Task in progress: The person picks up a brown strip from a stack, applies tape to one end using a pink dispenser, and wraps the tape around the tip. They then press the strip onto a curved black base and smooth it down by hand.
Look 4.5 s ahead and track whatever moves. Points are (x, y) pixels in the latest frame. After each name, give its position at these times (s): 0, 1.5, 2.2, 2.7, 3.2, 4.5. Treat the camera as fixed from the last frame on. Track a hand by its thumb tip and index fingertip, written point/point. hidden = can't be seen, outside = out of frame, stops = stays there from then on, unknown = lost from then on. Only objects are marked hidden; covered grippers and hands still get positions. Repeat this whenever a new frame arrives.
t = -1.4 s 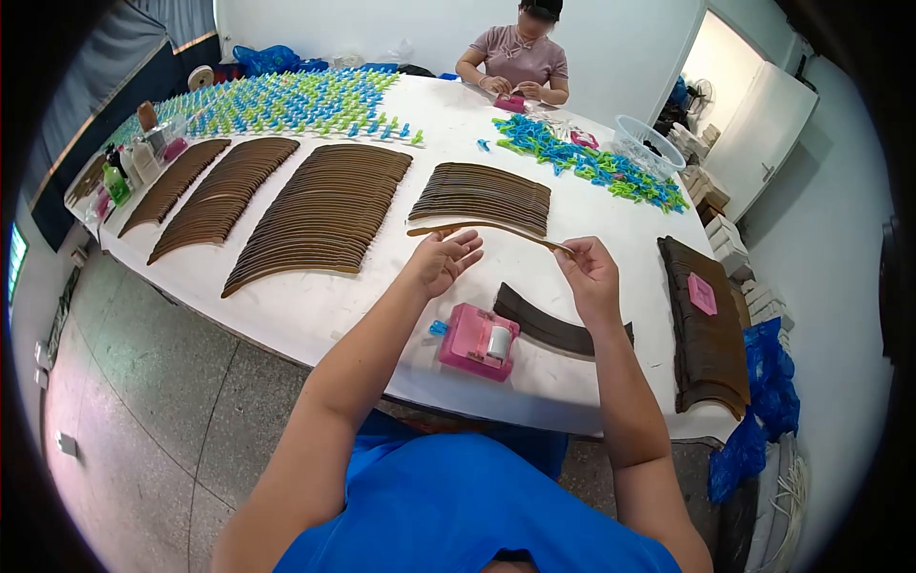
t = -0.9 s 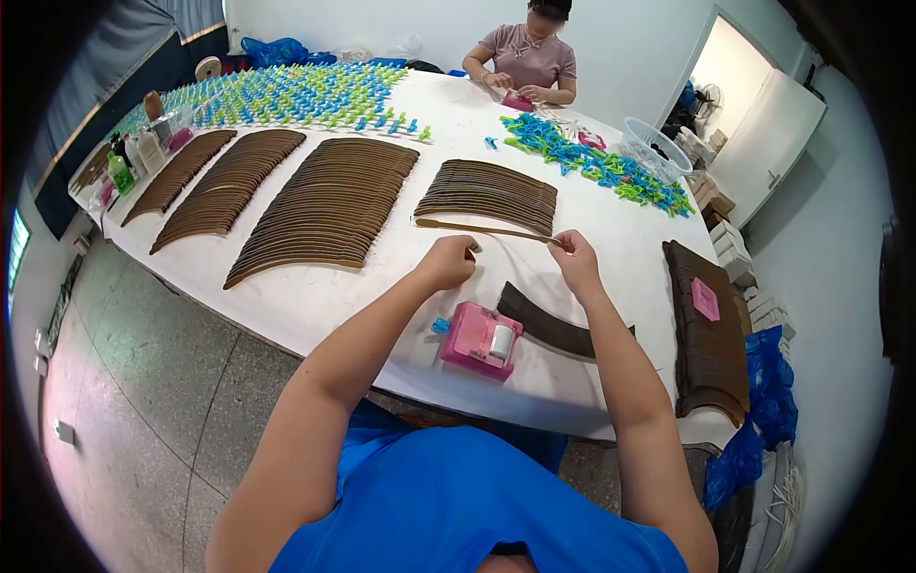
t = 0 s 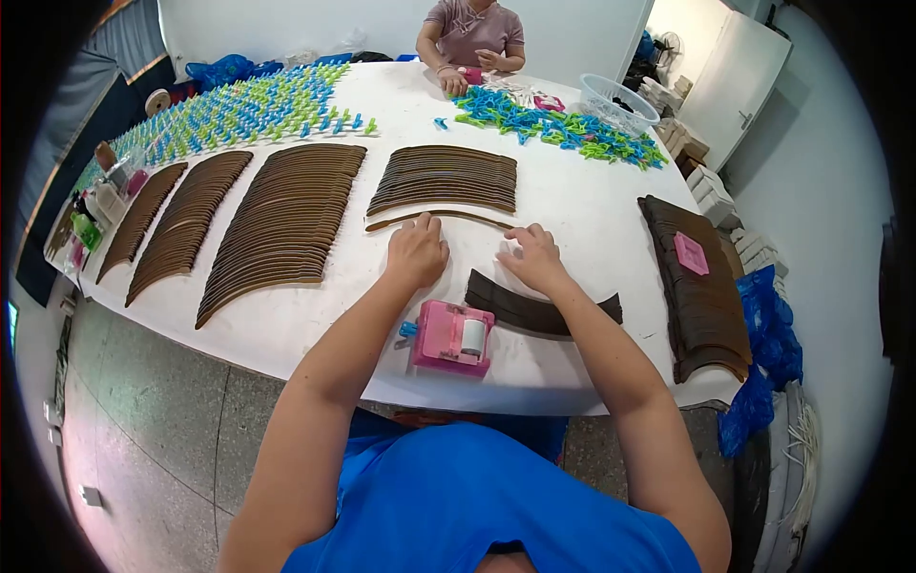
left hand: (444, 243)/(433, 229) (437, 235)/(425, 223) (437, 232)/(427, 222) (417, 237)/(403, 226) (418, 235)/(403, 228) (418, 233)/(415, 232)
right hand: (501, 257)/(510, 238) (491, 244)/(500, 218) (492, 243)/(503, 218) (492, 243)/(502, 217) (493, 243)/(503, 217) (558, 304)/(564, 300)

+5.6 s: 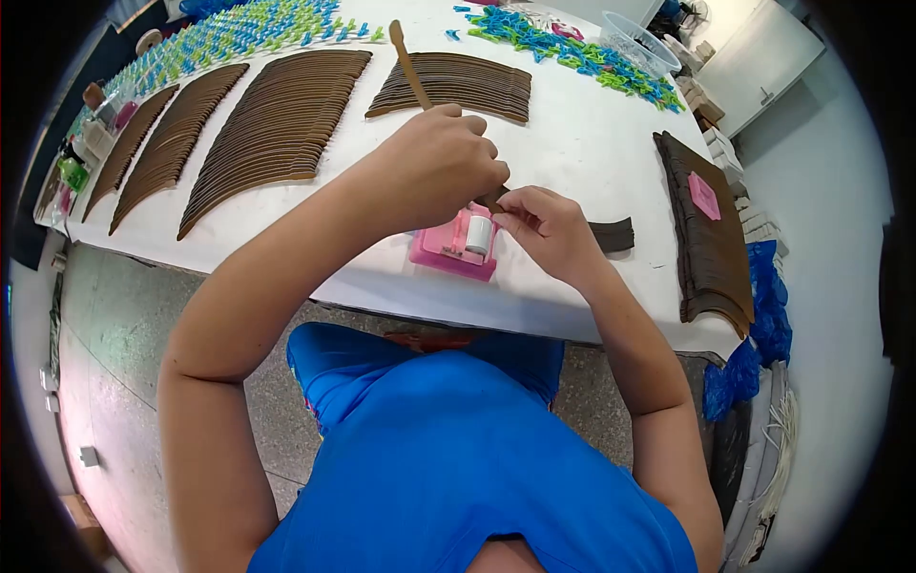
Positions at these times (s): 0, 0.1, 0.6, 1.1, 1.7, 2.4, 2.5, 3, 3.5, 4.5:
curved brown strip: (422, 97) (428, 96) (441, 98) (371, 166) (478, 229) (555, 242) (575, 239) (607, 202) (527, 146) (499, 105)
left hand: (465, 177)/(473, 178) (467, 180)/(472, 183) (466, 188)/(463, 195) (436, 212)/(450, 212) (450, 234)/(465, 224) (467, 231)/(484, 229) (478, 230)/(495, 229) (509, 225)/(512, 213) (426, 176)/(429, 165) (367, 133)/(375, 127)
right hand: (503, 218)/(504, 207) (495, 221)/(495, 210) (484, 228)/(479, 212) (502, 236)/(492, 225) (537, 246)/(527, 240) (649, 271)/(645, 263) (669, 260)/(666, 252) (717, 193)/(713, 174) (624, 243)/(624, 237) (597, 159)/(601, 144)

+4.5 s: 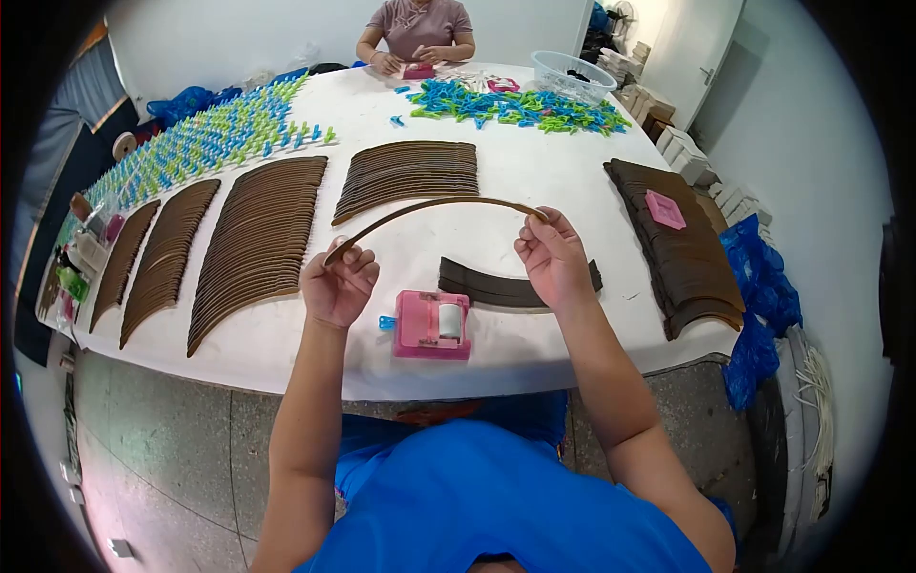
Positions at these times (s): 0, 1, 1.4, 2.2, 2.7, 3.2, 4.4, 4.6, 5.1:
curved brown strip: (437, 202) (405, 213) (404, 214) (406, 202) stops
left hand: (331, 252)/(337, 247) (388, 256)/(390, 251) (393, 249)/(387, 238) (397, 233)/(384, 221) (378, 237)/(364, 231) (377, 237)/(361, 232) (376, 234)/(367, 233) (378, 235)/(372, 235) (381, 235)/(377, 237)
right hand: (538, 225)/(538, 209) (477, 218)/(481, 209) (475, 240)/(480, 223) (461, 230)/(470, 207) (461, 231)/(473, 208) (463, 231)/(476, 208) (484, 237)/(490, 217) (516, 255)/(519, 243) (546, 280)/(552, 278)

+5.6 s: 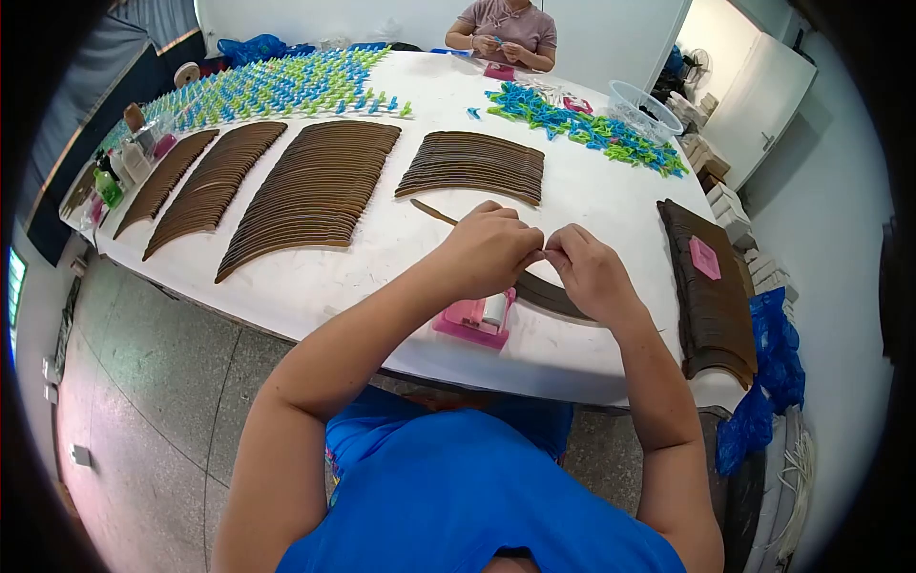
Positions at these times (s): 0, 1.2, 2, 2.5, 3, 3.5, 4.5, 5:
curved brown strip: (452, 221) (467, 189) (406, 263) (500, 305) (569, 319) (619, 278) (524, 189) (528, 199)
left hand: (534, 252)/(530, 244) (489, 268)/(487, 274) (466, 300)/(481, 297) (472, 309)/(484, 302) (486, 311)/(500, 307) (525, 308)/(536, 298) (438, 253)/(446, 236) (409, 246)/(424, 235)
right hand: (550, 256)/(558, 252) (501, 299)/(498, 288) (524, 311)/(511, 303) (569, 327)/(560, 320) (643, 342)/(641, 336) (703, 267)/(698, 260) (609, 281)/(603, 280) (627, 285)/(637, 239)

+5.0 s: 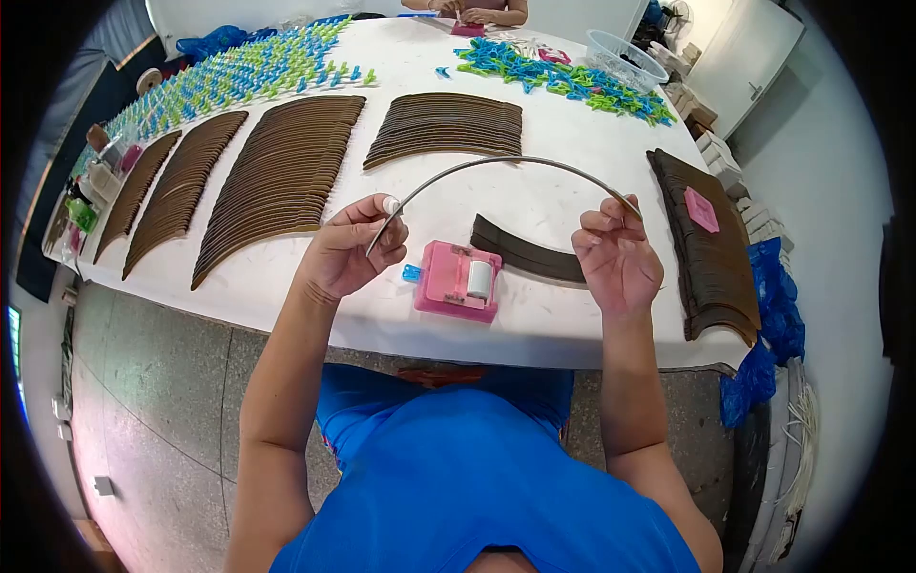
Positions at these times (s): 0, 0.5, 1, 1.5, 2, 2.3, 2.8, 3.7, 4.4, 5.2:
curved brown strip: (504, 159) (534, 167) (565, 204) (561, 217) (559, 220) (557, 220) (550, 207) (509, 175) (454, 160) (442, 164)
left hand: (375, 226)/(389, 212) (388, 244)/(409, 224) (439, 261)/(464, 230) (442, 266)/(461, 242) (438, 273)/(457, 248) (439, 275)/(459, 246) (411, 265)/(436, 237) (365, 233)/(380, 215) (409, 182)/(407, 173) (425, 203)/(425, 192)
right hand: (625, 249)/(633, 197) (627, 223)/(636, 185) (568, 225)/(564, 184) (565, 229)/(567, 200) (558, 234)/(562, 204) (558, 236)/(561, 205) (579, 236)/(578, 199) (601, 211)/(605, 207) (531, 173)/(536, 172) (514, 198)/(525, 181)

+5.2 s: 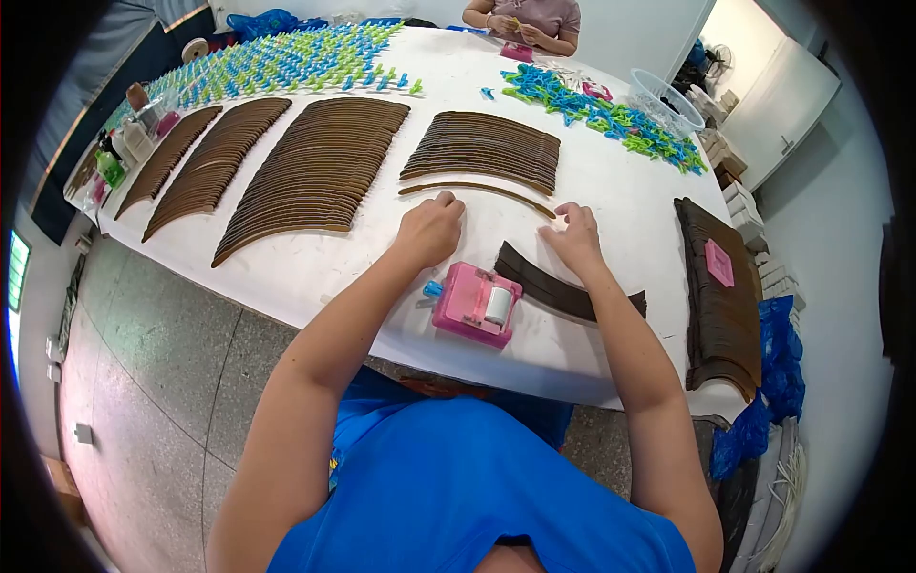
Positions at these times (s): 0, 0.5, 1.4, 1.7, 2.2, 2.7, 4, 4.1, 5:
curved brown strip: hidden hidden hidden hidden hidden hidden (566, 282) (558, 268) (436, 195)
left hand: (455, 222)/(457, 211) (469, 211)/(460, 197) (457, 207)/(445, 197) (459, 204)/(445, 193) (450, 205)/(436, 196) (447, 202)/(437, 198) (442, 237)/(448, 229) (467, 235)/(473, 228) (484, 266)/(497, 266)
right hand: (542, 230)/(554, 213) (527, 229)/(542, 208) (526, 221)/(541, 200) (526, 221)/(540, 201) (525, 222)/(540, 201) (589, 232)/(584, 229) (593, 289)/(600, 289) (590, 280)/(598, 281) (521, 299)/(522, 286)

